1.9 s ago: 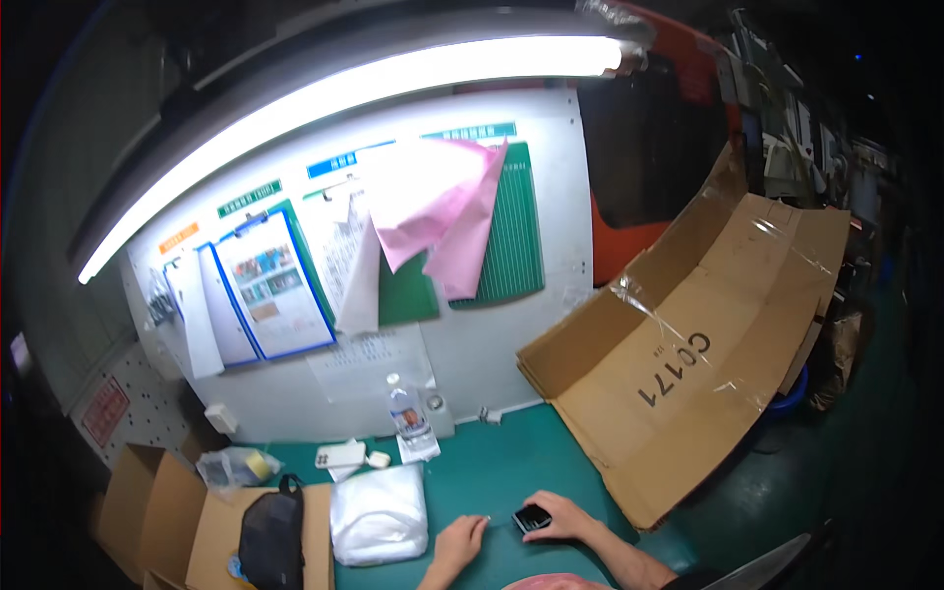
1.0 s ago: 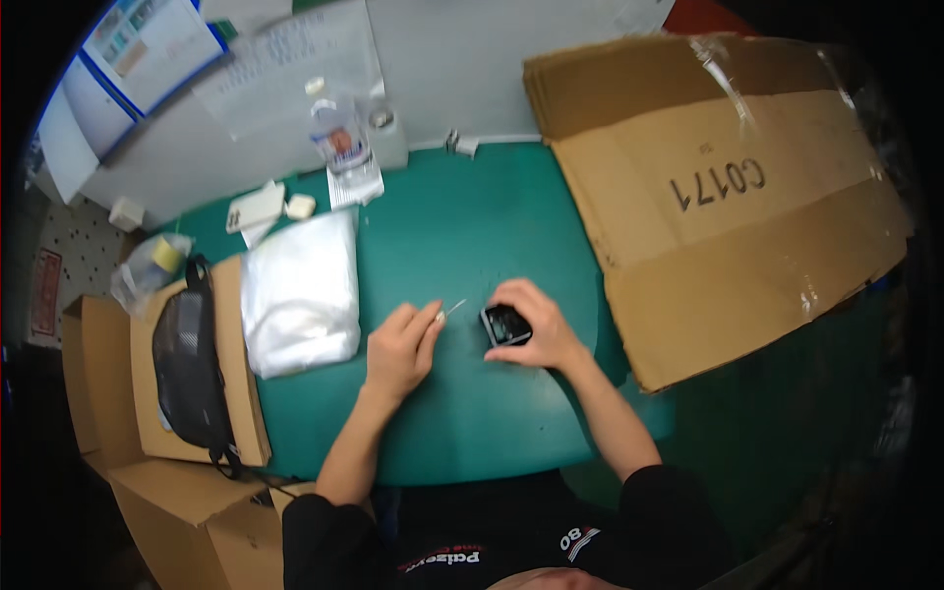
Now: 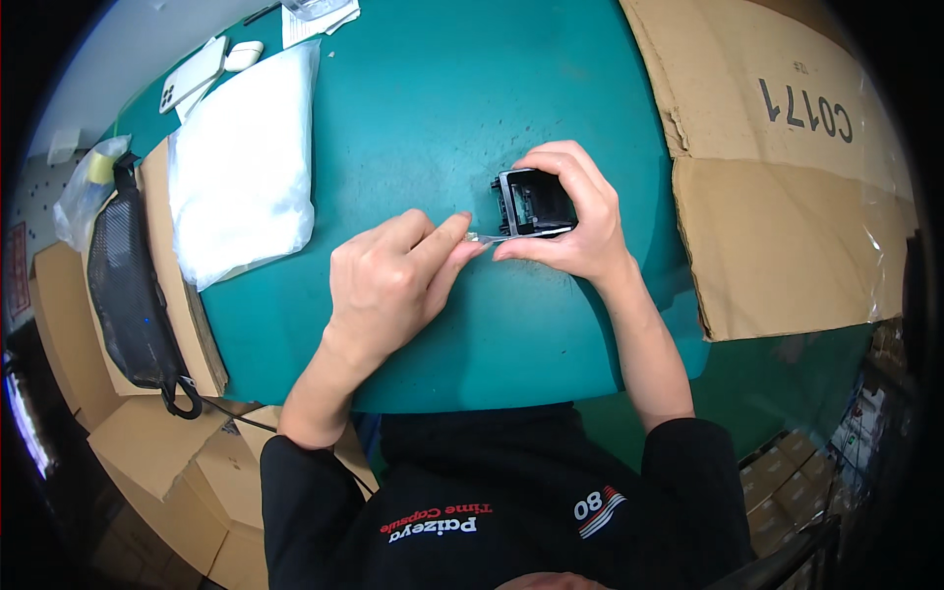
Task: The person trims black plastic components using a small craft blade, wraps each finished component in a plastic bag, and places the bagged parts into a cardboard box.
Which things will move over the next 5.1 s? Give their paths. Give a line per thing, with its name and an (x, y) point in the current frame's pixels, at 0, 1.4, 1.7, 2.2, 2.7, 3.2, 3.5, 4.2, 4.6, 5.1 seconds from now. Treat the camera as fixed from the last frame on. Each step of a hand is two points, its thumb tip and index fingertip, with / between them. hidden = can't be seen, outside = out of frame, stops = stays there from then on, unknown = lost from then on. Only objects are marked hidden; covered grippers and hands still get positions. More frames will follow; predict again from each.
black plastic component: (535, 202) (536, 206) (537, 205) (537, 204) (536, 203) (535, 204) (536, 203) (527, 213) (525, 233) (527, 244)
red-handled craft blade: (479, 237) (488, 235) (487, 243) (481, 241) (482, 239) (481, 192) (482, 194) (470, 187) (487, 199) (494, 211)
left hand: (472, 248)/(463, 222) (482, 245)/(462, 239) (480, 249)/(460, 243) (478, 252)/(463, 242) (479, 249)/(462, 245) (472, 203)/(450, 201) (472, 203)/(450, 201) (459, 193)/(455, 179) (477, 213)/(488, 192) (477, 217)/(495, 191)

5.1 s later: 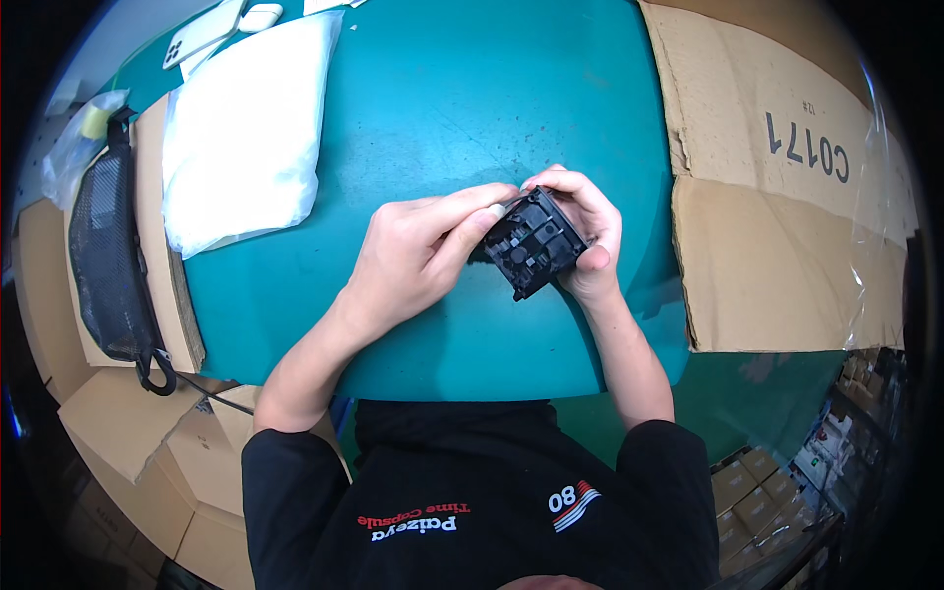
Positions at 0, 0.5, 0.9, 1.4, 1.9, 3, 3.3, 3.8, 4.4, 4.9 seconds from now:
black plastic component: (534, 242) (533, 250) (542, 248) (546, 241) (541, 245) (548, 243) (593, 221) (563, 211) (553, 215) (550, 222)
red-handled craft blade: (504, 205) (505, 214) (507, 215) (504, 234) (503, 241) (499, 239) (506, 239) (517, 240) (510, 242) (511, 249)
left hand: (487, 210)/(507, 186) (488, 222)/(503, 196) (484, 224)/(503, 197) (483, 243)/(485, 232) (486, 248)/(484, 242) (480, 242)/(468, 237) (474, 225)/(476, 198) (502, 252)/(512, 208) (497, 252)/(507, 214) (497, 254)/(500, 224)
right hand: (597, 270)/(527, 173) (599, 280)/(520, 181) (617, 291)/(532, 179) (558, 337)/(558, 194) (542, 335)/(550, 201) (529, 322)/(553, 200) (686, 265)/(594, 159) (632, 168)/(539, 158) (623, 170)/(533, 162) (613, 174)/(522, 170)

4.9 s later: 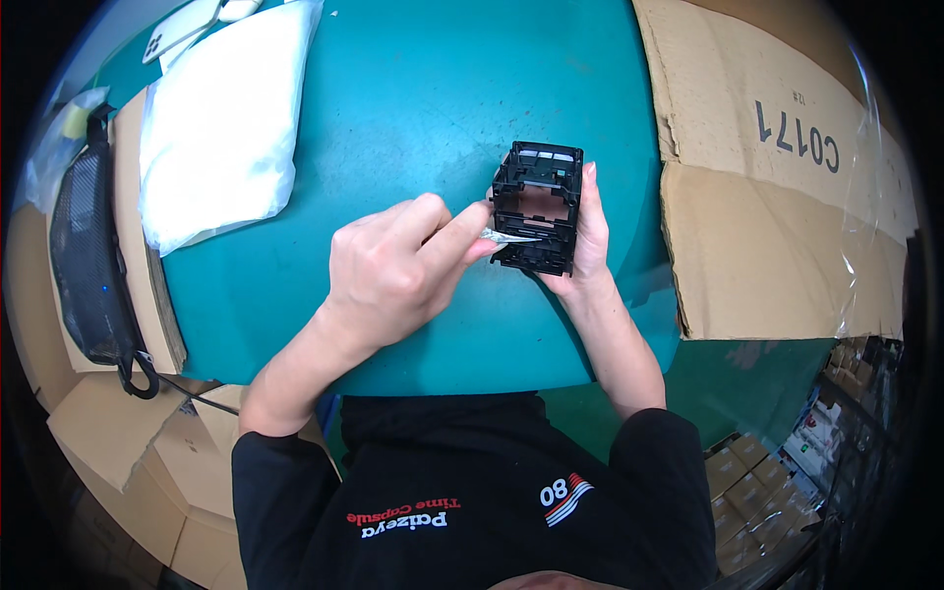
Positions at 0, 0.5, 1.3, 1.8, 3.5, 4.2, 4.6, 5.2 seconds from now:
black plastic component: (535, 208) (538, 211) (551, 205) (564, 217) (514, 264) stops
red-handled craft blade: (496, 236) (501, 237) (466, 239) (459, 254) (420, 308) (426, 302) stops
left hand: (481, 241)/(484, 210) (494, 245)/(482, 208) (479, 246)/(480, 195) (492, 277)/(485, 198) (467, 306)/(482, 248) (456, 302)/(479, 254) (457, 297)/(479, 244) (458, 284)/(481, 244)
right hand: (601, 159)/(506, 156) (600, 160)/(500, 156) (582, 257)/(553, 122) (604, 257)/(550, 133) (495, 333)/(537, 206) (488, 332)/(530, 215) unknown

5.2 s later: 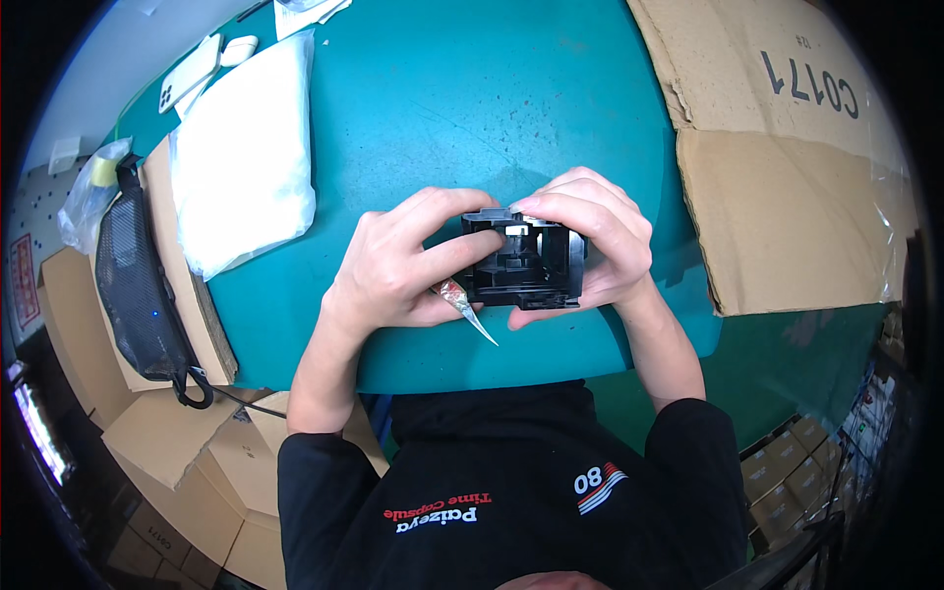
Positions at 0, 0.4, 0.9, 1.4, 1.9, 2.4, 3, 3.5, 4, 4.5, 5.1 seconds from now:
black plastic component: (524, 260) (527, 260) (526, 258) (528, 264) (538, 196) (512, 159) stops
red-handled craft blade: (456, 298) (450, 306) (455, 299) (446, 315) (388, 247) (360, 224) (322, 220) stops
clear plastic bag: hidden hidden hidden hidden hidden hidden hidden (254, 179) (450, 277) (496, 206) (464, 175)
left hand: (478, 279)/(493, 239) (482, 289)/(485, 243) (482, 279)/(491, 231) (483, 303)/(477, 247) (446, 212)/(421, 186) (412, 164)/(383, 154) (250, 169)/(250, 166) (257, 161)/(255, 171) (467, 244)/(474, 251) (446, 220)/(442, 196) (384, 151)/(407, 137)
right hand: (500, 313)/(525, 203) (502, 317)/(527, 203) (499, 311)/(528, 204) (505, 324)/(533, 204) (523, 258)/(557, 129) (508, 186)/(521, 110) (515, 182)/(530, 101) (506, 181)/(527, 101) (481, 290)/(500, 171) (563, 155)/(568, 150) (574, 123)/(609, 90)

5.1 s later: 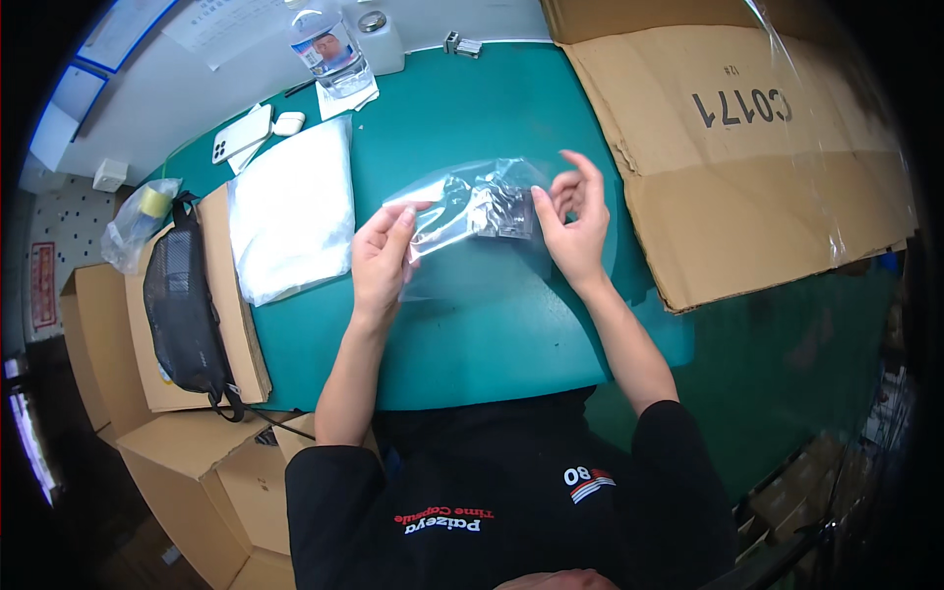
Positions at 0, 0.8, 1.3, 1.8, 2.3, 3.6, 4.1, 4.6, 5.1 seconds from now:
black plastic component: (501, 211) (501, 211) (501, 211) (501, 211) (501, 211) (468, 231) (461, 228) (451, 223) (442, 219)
clear plastic bag: (466, 229) (476, 219) (479, 239) (463, 252) (561, 174) (488, 174) (470, 183) (454, 191) (450, 193)
left hand: (411, 211)/(425, 203) (441, 238)/(434, 213) (448, 252)/(441, 247) (431, 253)/(425, 247) (490, 264)/(456, 179) (462, 256)/(453, 212) (467, 254)/(436, 222) (467, 245)/(423, 220) (471, 242)/(409, 222)
right hand: (540, 186)/(561, 158) (500, 234)/(517, 236) (505, 249)/(511, 251) (500, 257)/(501, 255) (582, 176)/(572, 142) (517, 213)/(507, 191) (496, 243)/(495, 245) (478, 258)/(487, 261) (459, 255)/(474, 250)

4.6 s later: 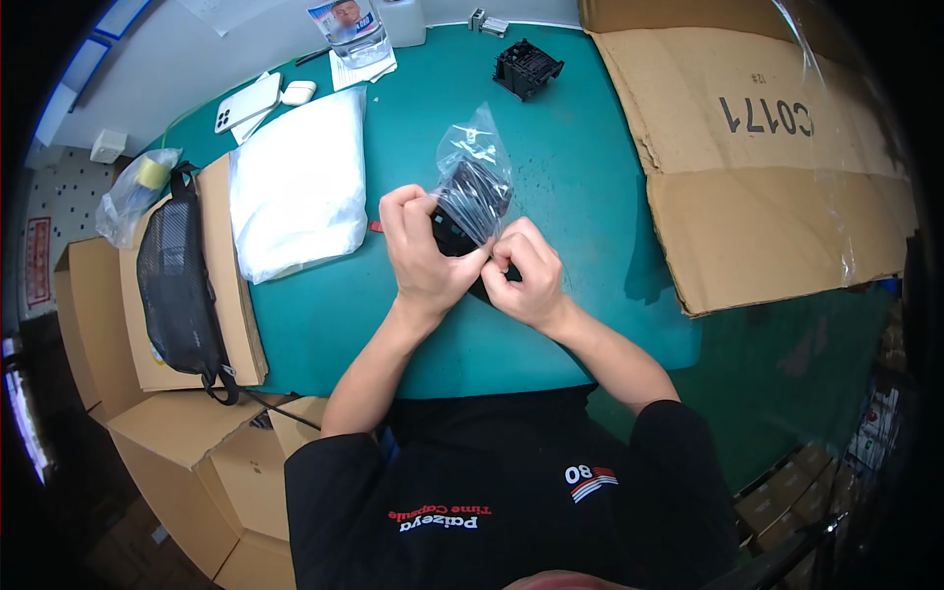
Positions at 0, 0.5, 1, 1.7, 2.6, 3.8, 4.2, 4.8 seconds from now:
black plastic component: (470, 206) (460, 202) (501, 197) (474, 183) (497, 195) (401, 159) (400, 158) (417, 151)
clear plastic bag: (474, 173) (469, 175) (496, 165) (478, 201) (497, 188) (403, 155) (402, 153) (417, 146)
left hand: (483, 230)/(440, 202) (488, 227)/(424, 203) (472, 209)/(475, 189) (442, 193)/(429, 172) (489, 226)/(493, 203) (405, 188)/(409, 164) (413, 183)/(413, 159) (425, 179)/(424, 155)
right hand: (493, 245)/(504, 249) (473, 241)/(489, 236) (497, 212)/(526, 226) (515, 223)/(507, 212) (511, 216)/(519, 169) outside/(554, 588) outside (354, 512)/(335, 535)

